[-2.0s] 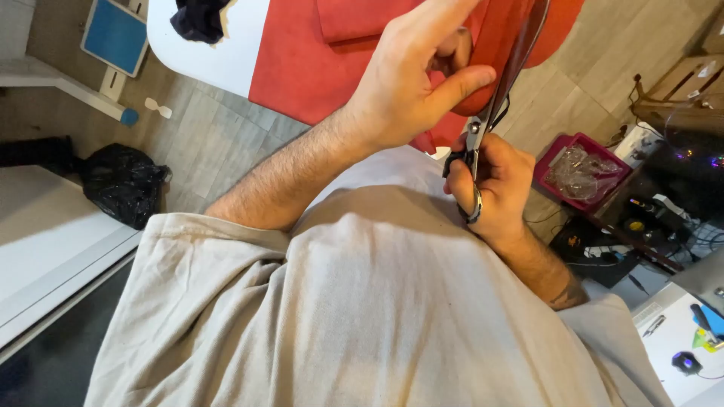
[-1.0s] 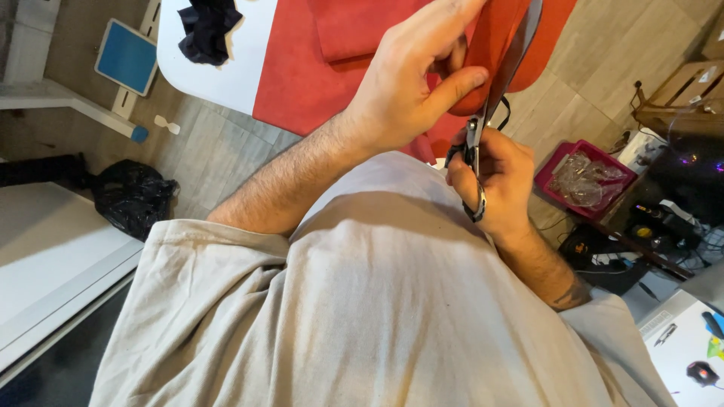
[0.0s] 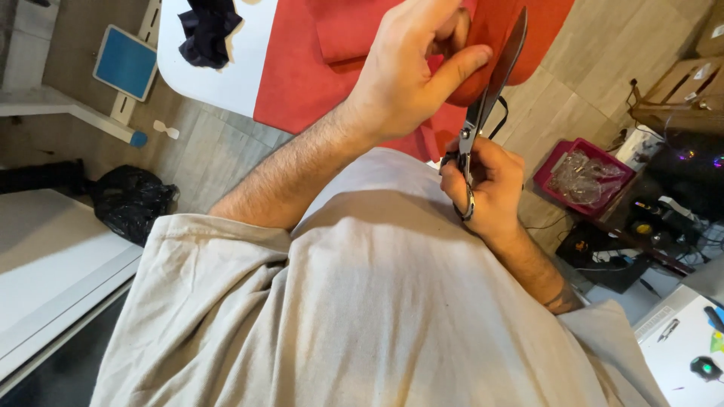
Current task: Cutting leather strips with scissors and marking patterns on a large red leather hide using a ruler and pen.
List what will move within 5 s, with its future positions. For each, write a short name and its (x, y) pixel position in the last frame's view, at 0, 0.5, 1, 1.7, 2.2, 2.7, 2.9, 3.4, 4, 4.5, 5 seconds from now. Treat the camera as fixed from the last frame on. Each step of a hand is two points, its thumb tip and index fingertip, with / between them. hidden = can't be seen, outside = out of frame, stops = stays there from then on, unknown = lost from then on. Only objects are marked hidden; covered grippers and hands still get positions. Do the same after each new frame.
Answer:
large metal scissors: (472, 128) (474, 129) (470, 138) (470, 146) (470, 144) (464, 152) (464, 154) (484, 174) (515, 132) (446, 75) (375, 45)
long red leather strip: (493, 36) (487, 57) (485, 68) (494, 62) (485, 79) (481, 86) (487, 82) outside outside outside outside
left hand: (484, 48)/(444, 52) (479, 78)/(483, 6) (480, 87)/(478, 19) (485, 74)/(453, 77) (479, 95)/(481, 34) (477, 101)/(478, 39) (475, 114)/(483, 33) (419, 19)/outside (389, 6)/outside outside outside
right hand: (446, 165)/(449, 152) (452, 167)/(450, 151) (452, 177)/(449, 166) (446, 183)/(451, 171) (445, 181)/(450, 172) (443, 189)/(445, 179) (445, 190)/(446, 181) (467, 195)/(481, 159) (503, 161)/(506, 138) (415, 117)/(427, 76) (341, 100)/(354, 58)

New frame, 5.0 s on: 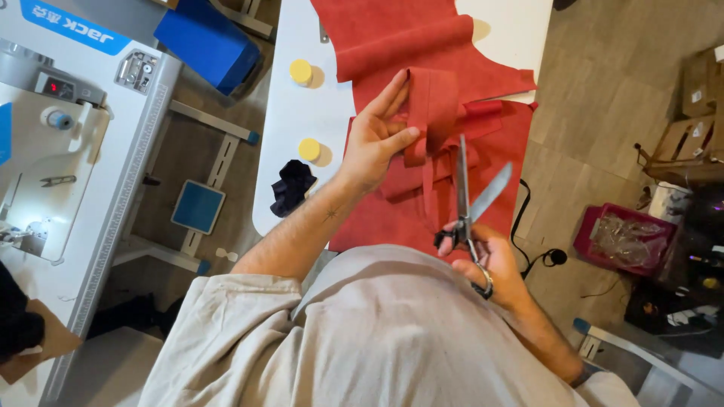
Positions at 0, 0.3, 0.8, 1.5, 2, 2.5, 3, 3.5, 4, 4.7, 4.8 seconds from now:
large metal scissors: (465, 223) (485, 216) (479, 178) (517, 165) (517, 183) (486, 231) (477, 217) (473, 208) (469, 209) (468, 213) (468, 215)
long red leather strip: (431, 111) (440, 113) (427, 196) (419, 179) (460, 118) (478, 123) (471, 141) (459, 147) (451, 155) stops
left hand: (418, 131)/(402, 74) (424, 131)/(406, 80) (422, 197)/(415, 179) (415, 186)/(409, 149) (447, 139)/(446, 74) (457, 130)/(475, 86) (459, 144)/(459, 108) (456, 180)/(444, 106) (454, 181)/(442, 112) (458, 185)/(444, 121) (459, 186)/(445, 120)
right hand: (450, 267)/(446, 228) (461, 255)/(469, 226) (463, 196)/(486, 183) (502, 200)/(525, 164) (493, 202)/(514, 181) (479, 267)/(470, 240) (466, 247)/(464, 224) (463, 241)/(462, 231) (459, 238)/(459, 221) (468, 243)/(463, 237) (470, 244)/(466, 243)

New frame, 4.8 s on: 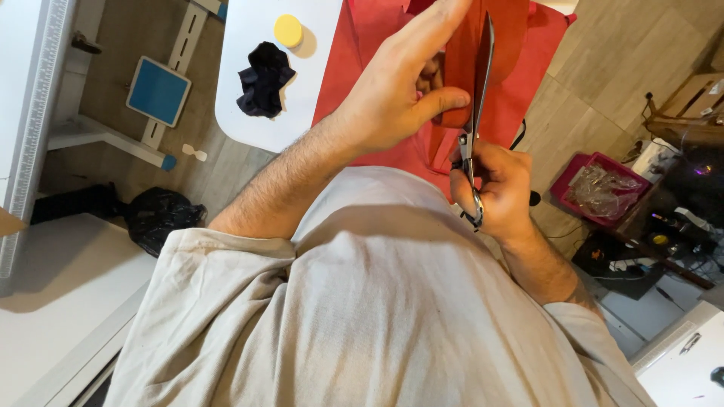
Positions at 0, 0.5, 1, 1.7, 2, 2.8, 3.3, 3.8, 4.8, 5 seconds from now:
large metal scissors: (468, 138) (460, 140) (463, 121) (460, 127) (454, 132) (452, 120) (450, 128) (451, 117) (444, 124) (447, 118)
long red leather strip: (468, 59) (461, 39) (453, 48) (451, 49) (443, 31) (443, 40) (440, 27) (439, 37) (429, 27) (431, 34)
left hand: (467, 98)/outside (449, 67)/(448, 32) (447, 78)/(436, 50) (452, 76)/(427, 59) (441, 50)/(425, 36) (446, 71)/(421, 58) (447, 48)/(416, 37) (436, 68)/(429, 48) (428, 44)/(407, 40) (428, 57)/(413, 37)
right hand: (462, 173)/(458, 171) (449, 176)/(446, 166) (450, 166)/(447, 151) (453, 170)/(451, 167) (447, 167)/(444, 158) (439, 161)/(441, 155) (441, 165)/(440, 163) (440, 157)/(432, 136) (435, 167)/(432, 158) (436, 164)/(430, 144)

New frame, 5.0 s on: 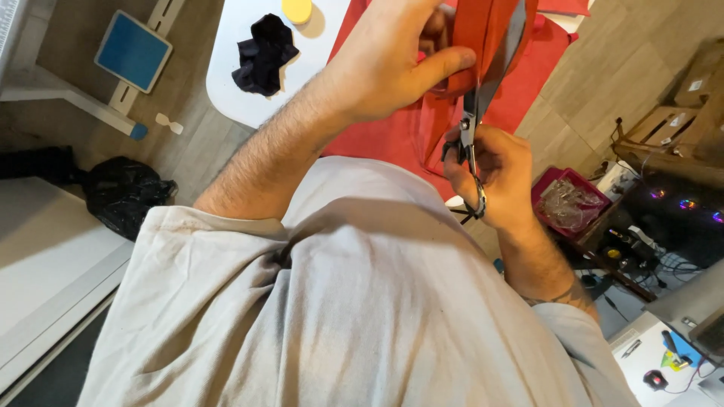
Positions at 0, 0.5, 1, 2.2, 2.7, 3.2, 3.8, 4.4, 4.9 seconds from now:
left hand: (470, 55)/(460, 31) (468, 64)/(471, 33) (472, 67)/(465, 38) (477, 70)/(467, 46) (476, 50)/(461, 35) (475, 63)/(463, 44) (467, 42)/(433, 32) (473, 65)/(472, 33) (478, 61)/(458, 35)
right hand: (454, 164)/(450, 143) (455, 158)/(453, 146) (458, 159)/(459, 158) (455, 162)/(454, 157) (450, 160)/(450, 143) (456, 155)/(457, 156) (451, 162)/(450, 154) (457, 158)/(454, 149) (456, 157)/(458, 159)

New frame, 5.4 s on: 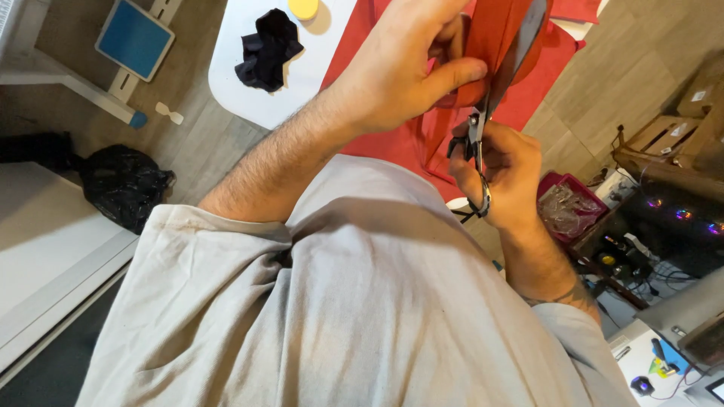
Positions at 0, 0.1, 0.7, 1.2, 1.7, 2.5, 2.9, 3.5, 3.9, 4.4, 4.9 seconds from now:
large metal scissors: (477, 119) (477, 119) (478, 129) (466, 129) (473, 122) (470, 121) (473, 117) (473, 123) stops
long red leather strip: (493, 34) (492, 33) (494, 38) (495, 20) (501, 24) (495, 23) (510, 45) (500, 61) (497, 64) (496, 65) (505, 59)
left hand: (482, 66)/(450, 48) (480, 68)/(455, 48) (483, 74)/outside (484, 48)/(485, 26) (478, 40)/outside (477, 39)/outside (511, 11)/(478, 44) (493, 31)/(472, 53) (490, 31)/(475, 55) (492, 32)/(475, 60) (504, 18)/(482, 54)
right hand: (461, 159)/(459, 137) (459, 160)/(458, 141) (463, 172)/(462, 170) (451, 166)/(449, 150) (451, 161)/(445, 144) (455, 161)/(456, 163) (455, 154)/(458, 151) (453, 160)/(453, 147) (456, 162)/(453, 147) (457, 166)/(454, 160) (458, 159)/(467, 165)

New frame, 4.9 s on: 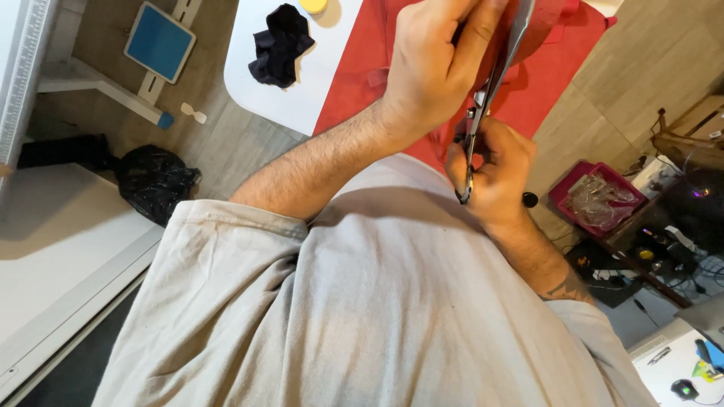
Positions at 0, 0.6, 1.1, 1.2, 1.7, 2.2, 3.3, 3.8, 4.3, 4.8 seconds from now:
long red leather strip: (498, 40) (498, 50) (496, 53) (495, 51) (491, 41) (491, 50) (489, 36) (493, 42) (496, 45) outside
left hand: outside/(474, 36) (488, 18)/(465, 49) (486, 23)/(478, 43) (484, 24)/(475, 48) outside/(468, 31) (482, 15)/(465, 47) outside/(462, 31) (482, 12)/(467, 41) (484, 21)/(492, 12) outside/(492, 5)
right hand: (461, 148)/(470, 154) (457, 142)/(452, 132) (458, 151)/(455, 142) (457, 153)/(454, 144) (450, 152)/(452, 138) (457, 150)/(454, 134) (455, 151)/(454, 145) (457, 140)/(454, 122) (459, 151)/(461, 152) (465, 143)/(465, 144)

